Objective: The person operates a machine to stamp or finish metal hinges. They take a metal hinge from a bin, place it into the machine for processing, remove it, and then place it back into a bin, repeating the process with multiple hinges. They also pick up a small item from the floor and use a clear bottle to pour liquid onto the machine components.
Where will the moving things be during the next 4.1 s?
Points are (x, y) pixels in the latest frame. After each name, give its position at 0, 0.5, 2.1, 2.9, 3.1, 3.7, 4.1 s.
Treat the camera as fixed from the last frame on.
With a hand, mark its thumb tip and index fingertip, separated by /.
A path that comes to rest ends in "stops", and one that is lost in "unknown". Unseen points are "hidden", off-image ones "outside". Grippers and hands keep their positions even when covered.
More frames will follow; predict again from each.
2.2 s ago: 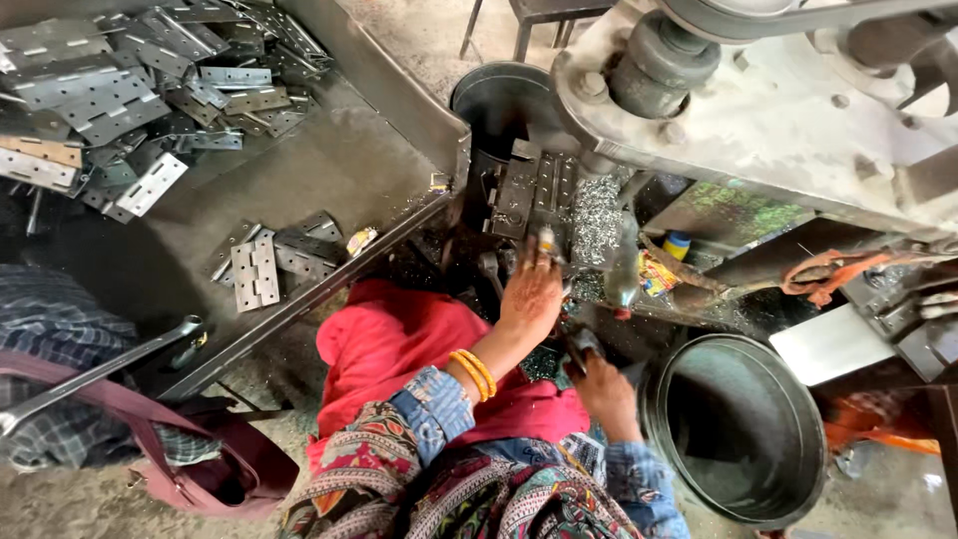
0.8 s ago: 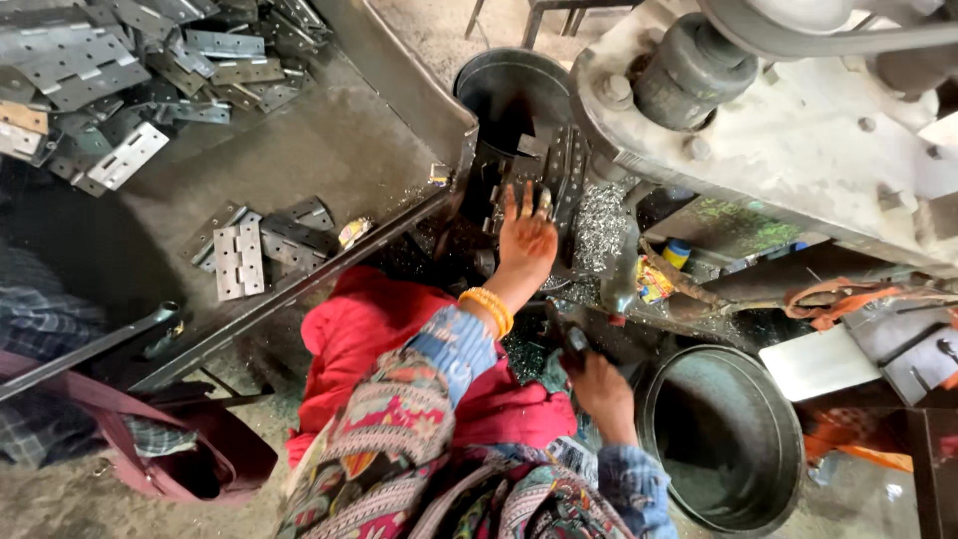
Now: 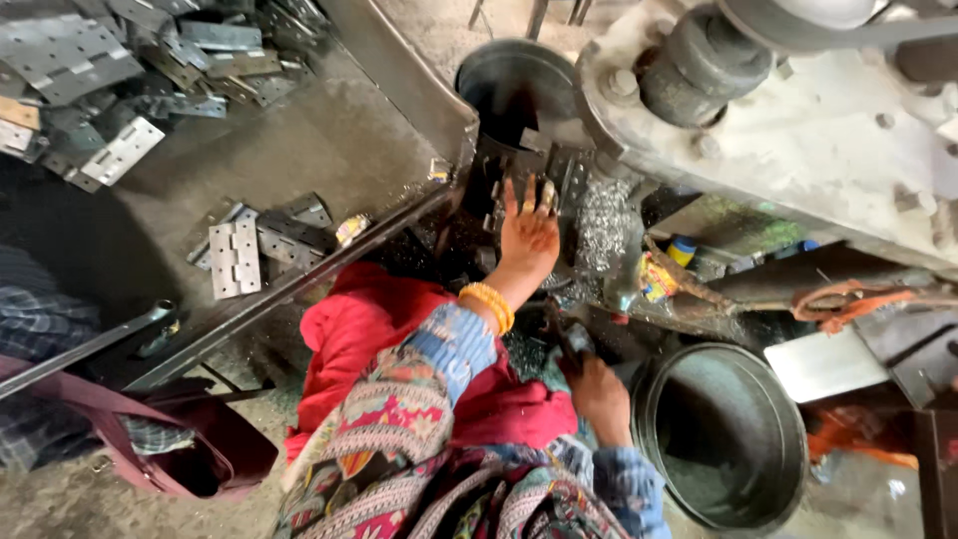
dark steel hinge: (561, 180) (559, 214) (562, 239) (564, 232) (562, 237) (562, 230) (562, 228)
left hand: (521, 188)/(532, 158) (544, 268)/(543, 237) (540, 263)/(546, 239) (548, 256)/(549, 233) (540, 269)/(544, 243) (544, 252)/(546, 231) (545, 257)/(545, 234)

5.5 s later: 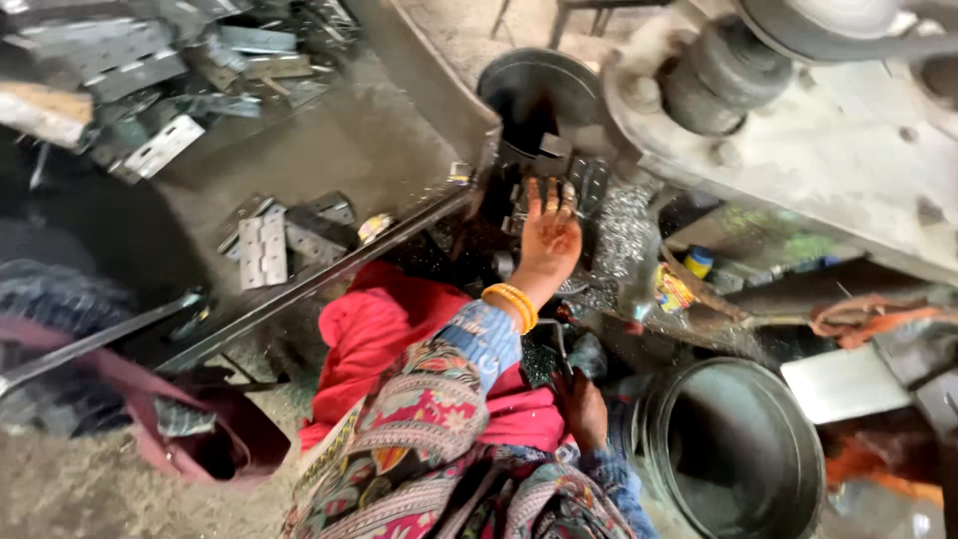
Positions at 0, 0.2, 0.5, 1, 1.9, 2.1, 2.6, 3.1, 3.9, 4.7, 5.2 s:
metal crank lever: (560, 341) (575, 343) (583, 331) (585, 327) (589, 338) (586, 335) (565, 352) (573, 348) (570, 341) (572, 352) (561, 348)
dark steel hinge: (314, 240) (314, 240) (304, 225) (290, 209) (566, 267) (562, 246) (562, 236) (564, 215) (578, 211) (568, 248) (572, 235)
left hand: (541, 199)/(540, 176) (547, 258)/(553, 224) (315, 235)/(299, 205) (304, 221)/(275, 193) (574, 292)/(579, 260) (573, 280)/(560, 243) (536, 230)/(532, 204) (535, 212)/(540, 184) (550, 244)/(551, 213) (568, 268)/(570, 230) (560, 266)/(557, 245)
right hand: (556, 379)/(567, 381) (577, 386)/(600, 379) (600, 345)/(625, 329) (608, 345)/(630, 329) (595, 350)/(620, 341) (590, 356)/(607, 349) (566, 387)/(580, 392) (574, 389)/(585, 389) (567, 375)/(589, 375) (569, 378)/(590, 381) (566, 382)/(584, 384)

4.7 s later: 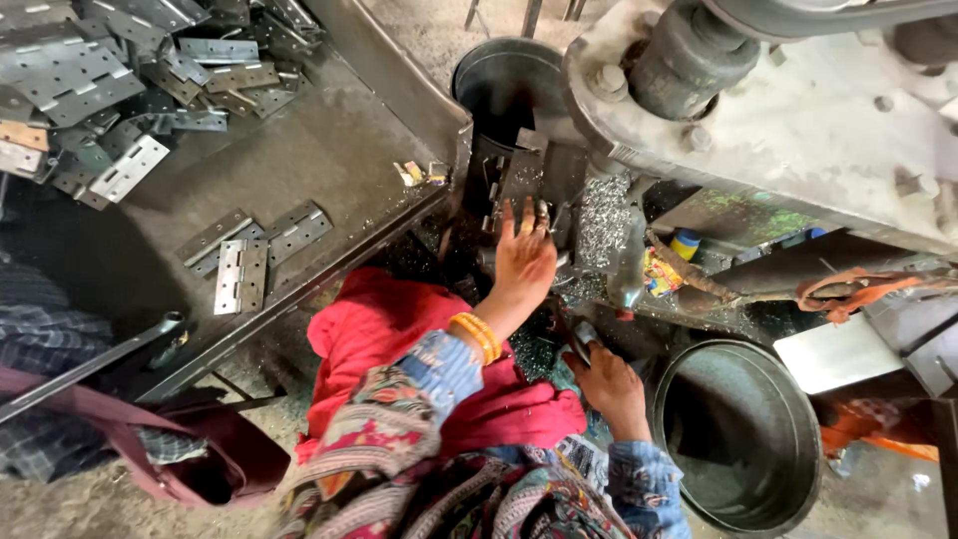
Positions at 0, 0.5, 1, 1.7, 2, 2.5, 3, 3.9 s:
metal crank lever: (569, 332) (558, 329) (561, 333) (552, 324) (549, 325) (559, 329) (561, 306) (571, 328)
dark steel hinge: (554, 228) (557, 214) (560, 222) (560, 194) (552, 176) (557, 165) stops
shiny steel hinge: (239, 275) (239, 275) (239, 275) (239, 275) (239, 275) (239, 275) (230, 279) (543, 229)
left hand: (556, 248)/(555, 210) (548, 246)/(543, 226) (508, 213)/(520, 188) (517, 203)/(512, 177) (518, 193)/(514, 165) (514, 180)/(517, 160) (235, 274)/(208, 260) (555, 266)/(549, 231)
right hand: (568, 359)/(589, 360) (565, 362)/(584, 362) (554, 366)/(565, 368) (553, 358)/(568, 364) (555, 360)/(573, 367) (554, 368)/(555, 360) (564, 355)/(582, 362) (572, 353)/(590, 349)

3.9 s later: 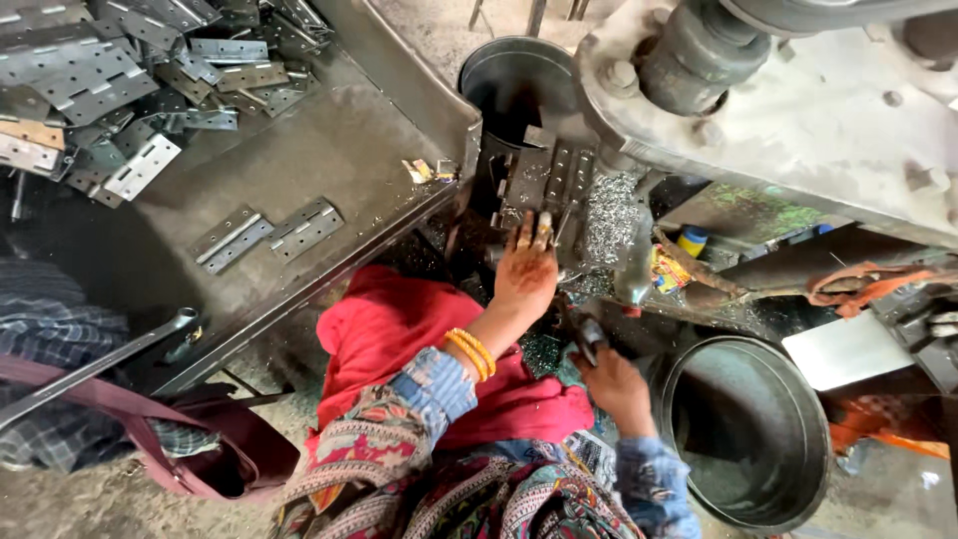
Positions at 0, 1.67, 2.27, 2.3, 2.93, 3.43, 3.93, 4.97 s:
metal crank lever: (575, 329) (565, 326) (581, 325) (583, 327) (582, 332) (566, 328) (572, 328) (568, 307)
shiny steel hinge: (549, 229) (570, 190) (575, 209) (574, 220) (567, 239) (568, 216) (571, 196) (582, 160)
grey steel hinge: (305, 229) (305, 229) (305, 229) (305, 229) (305, 229) (305, 229) (305, 229) (320, 212)
left hand: (560, 266)/(555, 231) (540, 210)/(536, 192) (564, 249)/(563, 211) (560, 262)/(558, 225) (553, 251)/(554, 233) (549, 236)/(551, 207) (533, 197)/(534, 165) (376, 213)/(364, 189)
right hand: (575, 354)/(593, 350) (567, 357)/(580, 359) (581, 355)/(606, 347) (581, 354)/(608, 345) (574, 356)/(597, 339) (567, 368)/(580, 368) (576, 362)/(593, 359) (573, 354)/(591, 357)

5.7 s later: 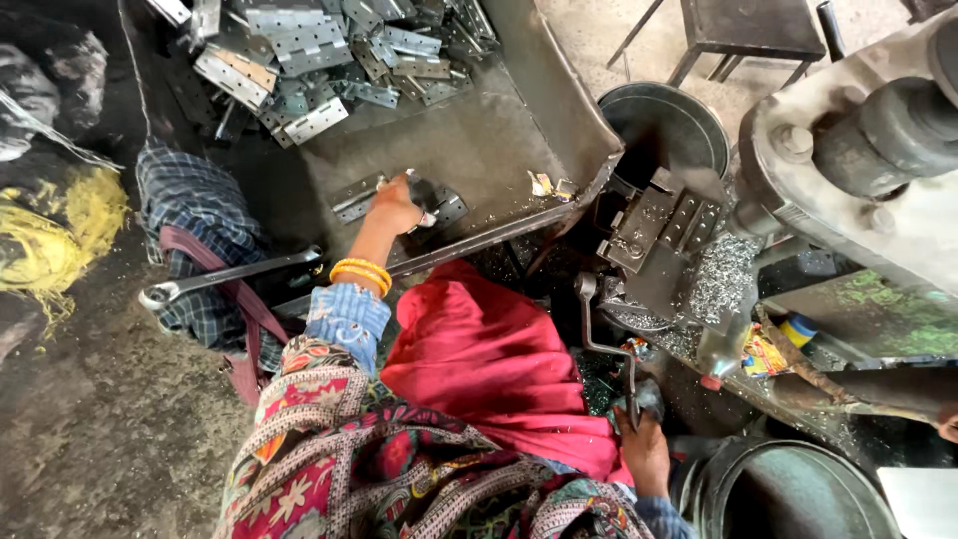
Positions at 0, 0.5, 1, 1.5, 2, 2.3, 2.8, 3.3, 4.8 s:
metal crank lever: (629, 359) (629, 359) (622, 381) (629, 387) (624, 387) (625, 380) (615, 377) (620, 381) (612, 392)
grey steel hinge: (433, 201) (437, 210) (665, 288) (678, 269) (665, 270) (667, 249) (677, 231) (690, 232) (663, 284)
left hand: (427, 219)/(406, 177) (432, 221)/(418, 193) (641, 305)/(649, 293) (649, 285)/(650, 258) (644, 293)/(639, 273) (643, 269)/(646, 242) (638, 269)/(643, 243) (648, 262)/(653, 239) (608, 262)/(616, 236)
right hand: (616, 406)/(631, 419) (621, 411)/(634, 417) (614, 417)/(629, 421) (624, 417)/(642, 426) (617, 414)/(629, 418) (625, 419)/(640, 421) (610, 420)/(616, 422) (611, 421)/(624, 427) (602, 420)/(601, 414)

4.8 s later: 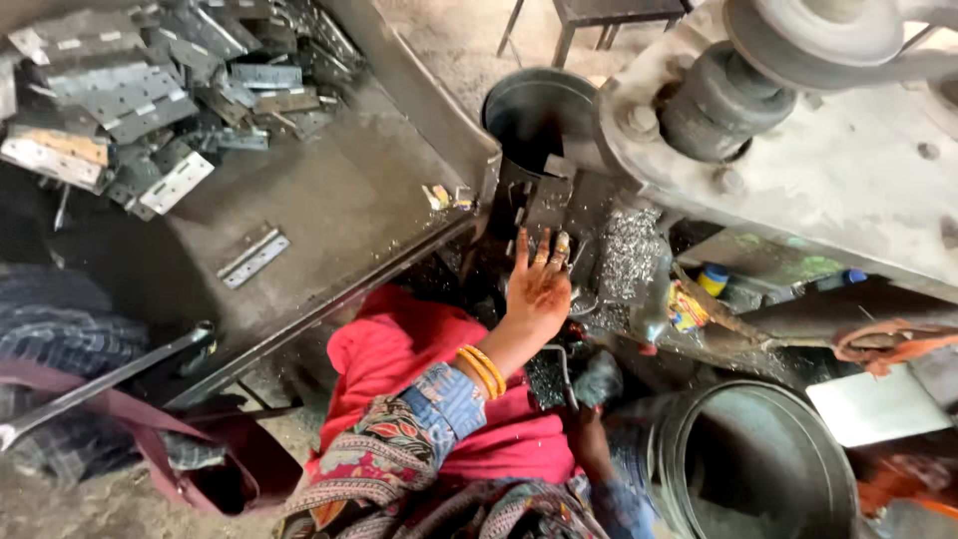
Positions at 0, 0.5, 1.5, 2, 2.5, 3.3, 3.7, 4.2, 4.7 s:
metal crank lever: (564, 367) (567, 364) (564, 360) (572, 368) (580, 336) (572, 338) (580, 347) (587, 354) (577, 359)
grey steel hinge: (572, 262) (570, 240) (578, 210) (580, 208) (586, 194) stops
grey steel hinge: (251, 256) (251, 256) (251, 256) (251, 256) (232, 261) (298, 244) (523, 236) (575, 250) (578, 245)
left hand: (522, 246)/(523, 219) (535, 233)/(534, 209) (541, 223)/(534, 197) (546, 228)/(543, 200) (240, 252)/(221, 244) (333, 244)/(305, 223) (513, 235)/(511, 210) (543, 253)/(553, 222) (533, 237)/(548, 212)
right hand: (560, 398)/(559, 390) (569, 392)/(586, 394) (571, 399)/(587, 394) (566, 394)/(582, 400) (585, 390)/(602, 398) (582, 386)/(600, 387) (579, 383)/(600, 381) (588, 384)/(609, 381) (579, 392)/(588, 385)

